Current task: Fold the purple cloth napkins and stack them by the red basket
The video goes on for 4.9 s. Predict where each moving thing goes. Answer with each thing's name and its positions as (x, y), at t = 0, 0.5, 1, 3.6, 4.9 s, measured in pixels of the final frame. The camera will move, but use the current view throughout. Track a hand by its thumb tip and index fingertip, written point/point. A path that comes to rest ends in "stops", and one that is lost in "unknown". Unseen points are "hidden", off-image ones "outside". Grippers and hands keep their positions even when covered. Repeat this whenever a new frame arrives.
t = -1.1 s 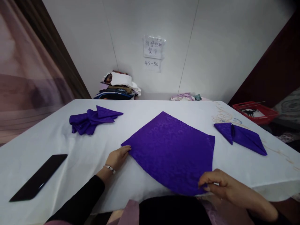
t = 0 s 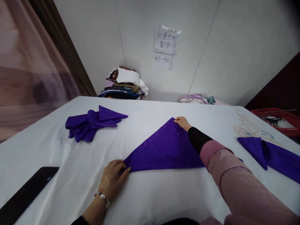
purple cloth napkin: (170, 150) (168, 149) (168, 149) (167, 140) (175, 160)
left hand: (129, 168)/(126, 169) (127, 162)/(125, 164) (125, 161)/(125, 159) unknown
right hand: (175, 121)/(175, 122) (173, 119)/(173, 121) (172, 119)/(173, 121) (232, 156)/(232, 151) (249, 175)/(248, 172)

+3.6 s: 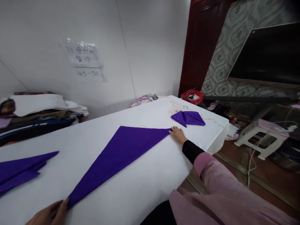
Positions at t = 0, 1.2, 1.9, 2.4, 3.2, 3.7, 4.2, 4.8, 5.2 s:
purple cloth napkin: (124, 150) (135, 162) (131, 167) (131, 167) (131, 169) (132, 169) (127, 161) stops
right hand: (170, 132)/(170, 128) (182, 137)/(182, 135) (130, 153)/(128, 145) (125, 139)/(125, 135) (126, 134)/(126, 136) (125, 134)/(125, 135) (113, 181)/(109, 168) (113, 186)/(110, 171) (146, 167)/(143, 153)

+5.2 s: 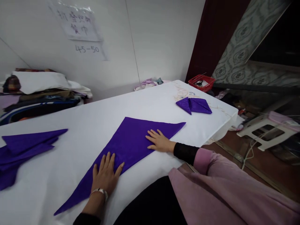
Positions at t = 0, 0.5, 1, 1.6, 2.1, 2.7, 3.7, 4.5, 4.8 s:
purple cloth napkin: (130, 141) (130, 141) (130, 141) (134, 143) (130, 148) stops
left hand: (121, 164)/(114, 154) (119, 165)/(113, 154) (119, 165)/(113, 154) (123, 164)/(115, 154) (125, 164)/(116, 154) (145, 163)/(137, 151) (105, 173)/(100, 161) (129, 164)/(126, 153) (129, 163)/(125, 151)
right hand: (148, 149)/(146, 137) (175, 127)/(175, 121) (187, 124)/(186, 122) (186, 123)/(186, 124) (145, 166)/(138, 154) (146, 168)/(139, 158) (142, 173)/(134, 158) (131, 180)/(125, 160) (153, 160)/(147, 144)

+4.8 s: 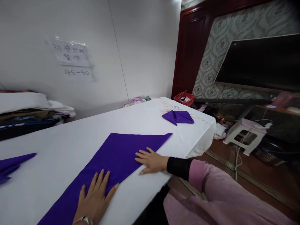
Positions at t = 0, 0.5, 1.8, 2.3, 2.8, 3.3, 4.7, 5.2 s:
purple cloth napkin: (115, 159) (115, 159) (115, 159) (115, 159) (115, 159) (115, 159) (115, 159) (107, 171)
right hand: (139, 176)/(134, 159) (164, 142)/(164, 134) unknown

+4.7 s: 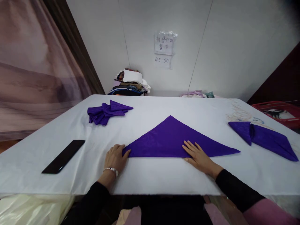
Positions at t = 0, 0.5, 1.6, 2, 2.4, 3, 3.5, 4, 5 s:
left hand: (129, 149)/(125, 146) (127, 150)/(123, 153) (147, 155)/(146, 143) stops
right hand: (185, 159)/(181, 146) (179, 157)/(176, 145) (159, 131)/(159, 124) (164, 123)/(168, 118) (165, 123)/(169, 118) (170, 116)/(170, 117) (170, 116)/(170, 117) (170, 115)/(170, 114) (167, 132)/(167, 124)

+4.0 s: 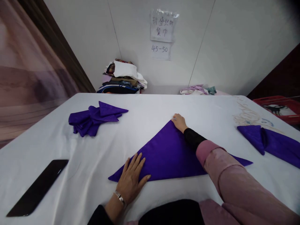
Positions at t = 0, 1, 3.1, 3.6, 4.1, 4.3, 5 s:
purple cloth napkin: (169, 156) (169, 156) (168, 147) (191, 158) (201, 164) (200, 161) (201, 153)
right hand: (172, 119)/(172, 118) (171, 144)/(169, 132) (252, 166)/(247, 158) (171, 181)/(166, 159) (165, 154)/(164, 138) (186, 156)/(182, 143) (232, 156)/(230, 150)

